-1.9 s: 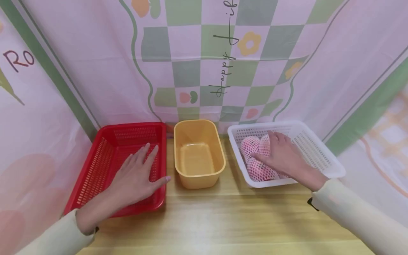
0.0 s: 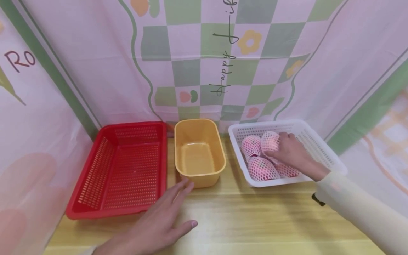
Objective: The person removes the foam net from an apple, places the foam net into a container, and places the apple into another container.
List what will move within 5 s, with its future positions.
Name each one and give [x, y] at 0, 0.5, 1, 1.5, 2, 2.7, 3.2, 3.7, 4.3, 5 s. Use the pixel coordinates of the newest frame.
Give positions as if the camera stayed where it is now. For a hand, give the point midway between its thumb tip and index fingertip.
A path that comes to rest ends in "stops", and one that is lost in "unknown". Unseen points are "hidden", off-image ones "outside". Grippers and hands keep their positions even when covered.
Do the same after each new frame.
pale red apple: [271, 143] [268, 146] [258, 163] [247, 186] [236, 209] [227, 216] [223, 217] [222, 218] [219, 219] [216, 221]
white foam net: [270, 142] [267, 144] [256, 162] [245, 186] [234, 208] [226, 216] [222, 217] [221, 219] [220, 220] [219, 222]
left hand: [203, 201] [209, 205] [209, 204] [211, 206] [210, 205] [214, 210] [217, 213] [220, 215] [224, 219] [225, 222]
right hand: [280, 142] [275, 145] [264, 162] [253, 186] [243, 208] [235, 217] [230, 219] [228, 219] [226, 220] [222, 222]

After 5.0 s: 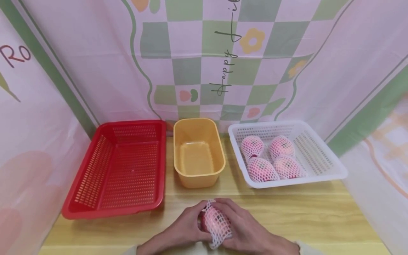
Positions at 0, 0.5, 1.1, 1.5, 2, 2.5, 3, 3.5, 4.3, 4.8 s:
pale red apple: [215, 222] [211, 220] [210, 218] [209, 216] [207, 215] [205, 215] [204, 215] [200, 217] [187, 207] [175, 187]
white foam net: [217, 224] [217, 222] [217, 221] [218, 220] [217, 219] [218, 218] [218, 216] [217, 184] [207, 148] [202, 145]
left hand: [224, 223] [221, 219] [220, 218] [219, 219] [218, 217] [217, 215] [216, 215] [214, 216] [201, 206] [188, 186]
right hand: [221, 224] [222, 221] [227, 221] [231, 221] [234, 218] [237, 212] [234, 206] [239, 180] [226, 143] [216, 138]

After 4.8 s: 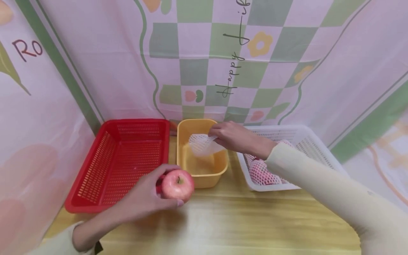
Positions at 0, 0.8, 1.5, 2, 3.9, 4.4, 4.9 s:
pale red apple: [178, 186] [156, 147] [141, 133] [140, 137] hidden hidden [130, 144]
white foam net: [205, 145] [195, 139] [199, 145] stops
left hand: [191, 186] [167, 144] [157, 131] [153, 135] unknown
right hand: [220, 139] [209, 133] [213, 133] [226, 133] [273, 169] [271, 171] [268, 179]

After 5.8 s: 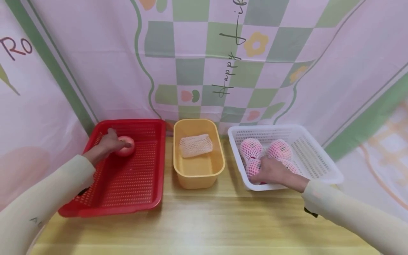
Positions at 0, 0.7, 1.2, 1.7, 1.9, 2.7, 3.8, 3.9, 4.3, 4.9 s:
deep red apple: [256, 169] [262, 162] [263, 161] [259, 171] [255, 179] [237, 202] [223, 216] [222, 217] [221, 220] [220, 222]
white foam net: [256, 169] [261, 161] [262, 160] [258, 171] [253, 179] [236, 202] [222, 216] [221, 217] [220, 220] [219, 223]
left hand: [128, 136] [133, 135] [141, 135] [157, 143] [164, 149] [192, 183] [208, 209] [210, 210] [215, 213] [218, 217]
right hand: [264, 176] [272, 164] [270, 164] [264, 174] [261, 181] [245, 204] [231, 217] [231, 218] [230, 221] [227, 224]

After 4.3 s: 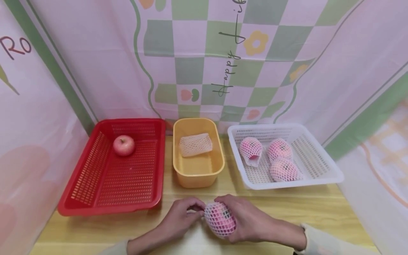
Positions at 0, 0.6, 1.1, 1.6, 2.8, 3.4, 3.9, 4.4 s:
deep red apple: [221, 219] [220, 221] [220, 222] [220, 221] [212, 218] [207, 215] [205, 213] [202, 214]
left hand: [215, 212] [218, 216] [220, 218] [222, 219] [221, 221] [216, 215] stops
right hand: [230, 220] [227, 223] [227, 223] [225, 221] [221, 217] [223, 213] [231, 212] [234, 205]

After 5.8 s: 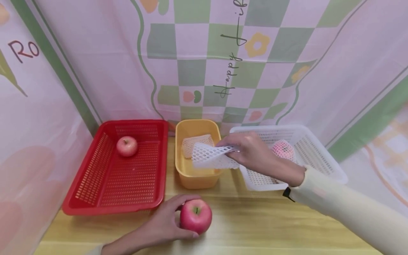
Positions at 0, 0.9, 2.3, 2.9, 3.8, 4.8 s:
deep red apple: [196, 216] [173, 186] [150, 146] [147, 141] [148, 141] [152, 145]
white foam net: [212, 156] [200, 158] [200, 167] stops
left hand: [209, 216] [184, 183] [161, 143] [157, 139] stops
right hand: [229, 150] [213, 154] [217, 152] [241, 144] [287, 152] [298, 174]

